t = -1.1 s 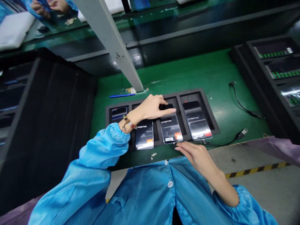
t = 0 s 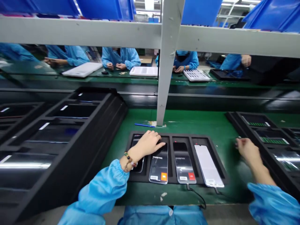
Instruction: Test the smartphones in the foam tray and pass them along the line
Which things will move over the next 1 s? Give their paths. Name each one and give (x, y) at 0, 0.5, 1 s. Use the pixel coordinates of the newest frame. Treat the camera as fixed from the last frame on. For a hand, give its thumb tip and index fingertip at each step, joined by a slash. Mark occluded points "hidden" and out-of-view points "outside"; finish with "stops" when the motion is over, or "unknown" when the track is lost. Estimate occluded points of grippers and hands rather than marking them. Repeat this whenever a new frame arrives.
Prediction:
black USB cable: (237, 142) (190, 209) (159, 188)
right hand: (238, 141)/(236, 143) (189, 222)/(183, 215) (162, 194)/(157, 192)

